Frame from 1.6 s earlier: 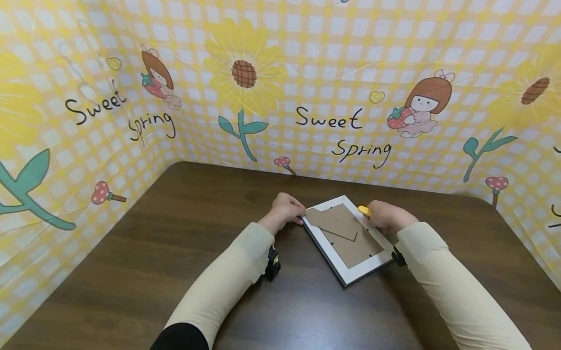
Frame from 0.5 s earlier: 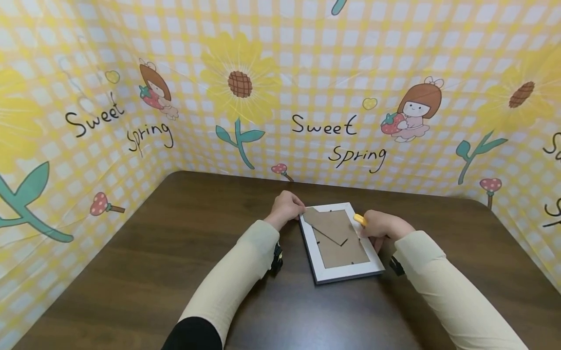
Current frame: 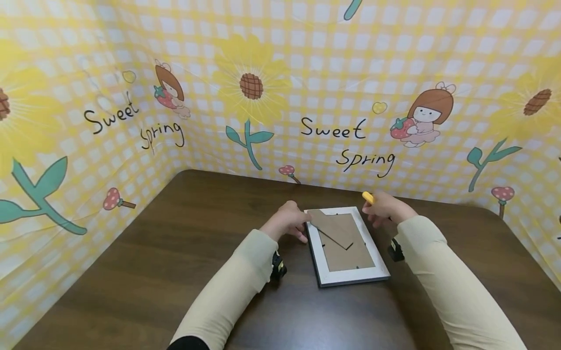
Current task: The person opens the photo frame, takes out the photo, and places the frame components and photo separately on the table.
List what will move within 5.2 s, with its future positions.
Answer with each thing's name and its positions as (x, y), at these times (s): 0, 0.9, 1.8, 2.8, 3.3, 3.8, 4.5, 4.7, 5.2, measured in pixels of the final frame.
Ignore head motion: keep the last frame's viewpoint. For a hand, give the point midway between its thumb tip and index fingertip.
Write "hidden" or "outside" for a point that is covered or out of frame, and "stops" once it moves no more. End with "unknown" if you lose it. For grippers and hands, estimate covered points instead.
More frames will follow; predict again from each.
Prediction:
yellow-handled screwdriver: (369, 198) (363, 207) (371, 209) (399, 202) (377, 207) (364, 218) (361, 222) stops
left hand: (296, 215) (304, 234) (305, 222) (306, 222) (306, 225) (306, 229) stops
right hand: (353, 211) (349, 218) (356, 221) (388, 185) (375, 192) (363, 205) (360, 211) stops

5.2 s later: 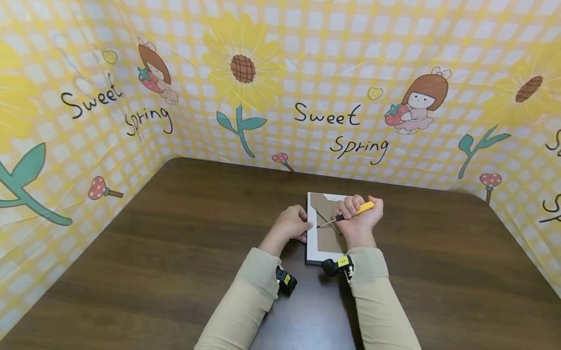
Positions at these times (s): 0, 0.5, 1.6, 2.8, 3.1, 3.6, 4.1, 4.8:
yellow-handled screwdriver: (353, 212) (352, 214) (346, 209) (319, 201) (324, 199) (343, 204) (350, 207) (370, 197)
right hand: (352, 200) (352, 203) (343, 198) (310, 192) (314, 190) (340, 193) (349, 195) (360, 176)

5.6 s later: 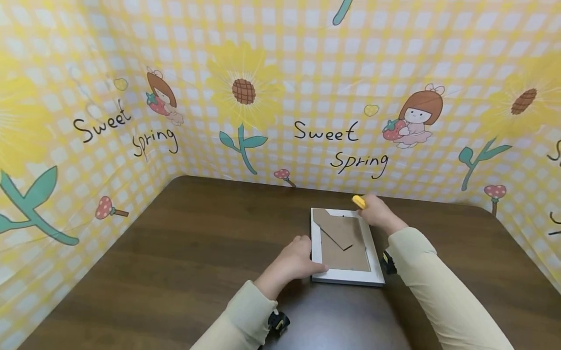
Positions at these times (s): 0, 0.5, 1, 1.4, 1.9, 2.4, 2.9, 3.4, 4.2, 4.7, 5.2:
white photo frame with cardboard back: (345, 245) (345, 245) (342, 244) (339, 242) (337, 241) stops
yellow-handled screwdriver: (361, 203) (353, 210) (352, 207) (353, 207) (355, 208) (359, 209) (363, 211) (364, 214) (366, 216) (365, 216) (356, 200)
left hand: (308, 254) (308, 253) (304, 253) (301, 250) (298, 248) (294, 243) (292, 238) (292, 234) (293, 229) (291, 230) (290, 233)
right hand: (345, 208) (343, 219) (343, 218) (344, 218) (346, 218) (349, 219) (355, 218) (356, 217) (360, 220) (361, 221) (346, 211)

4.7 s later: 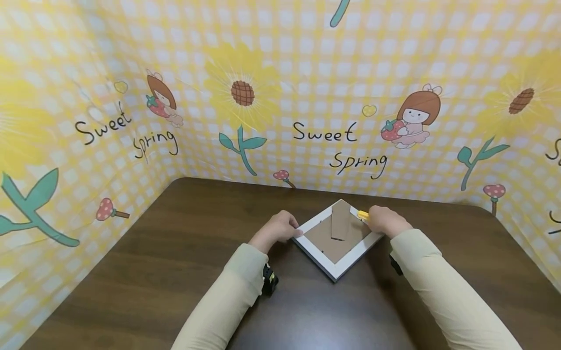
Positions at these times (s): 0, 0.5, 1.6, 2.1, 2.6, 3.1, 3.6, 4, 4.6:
yellow-handled screwdriver: (365, 216) (355, 200) (350, 205) (353, 207) (357, 210) (361, 213) (365, 217) (370, 220) (401, 229)
left hand: (290, 231) (289, 233) (288, 229) (289, 226) (291, 223) (292, 221) (294, 219) (293, 217) (287, 231)
right hand: (361, 221) (345, 211) (346, 217) (349, 219) (352, 221) (354, 225) (359, 230) (361, 234) (374, 240)

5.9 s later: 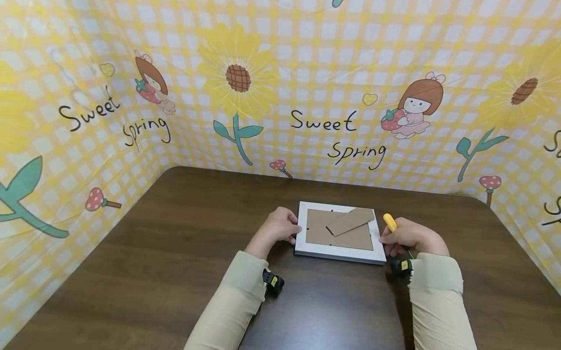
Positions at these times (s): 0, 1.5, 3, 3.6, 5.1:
yellow-handled screwdriver: (393, 227) (351, 202) (342, 217) stops
right hand: (369, 242) (352, 189) (346, 205) stops

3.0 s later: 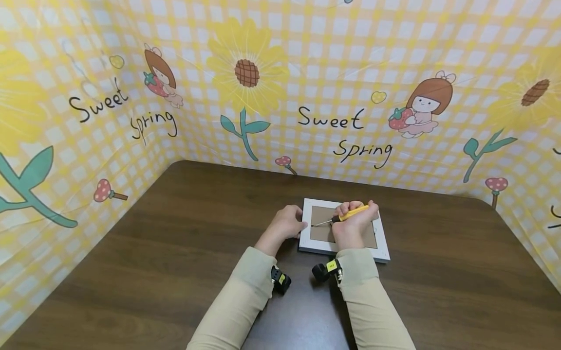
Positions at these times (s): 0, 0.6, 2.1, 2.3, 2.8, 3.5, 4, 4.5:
yellow-handled screwdriver: (347, 215) (348, 214) (348, 214) (348, 214) (340, 207) (336, 205) (340, 205) (344, 199)
right hand: (351, 203) (353, 202) (353, 202) (351, 202) (342, 193) (334, 187) (337, 188) (339, 183)

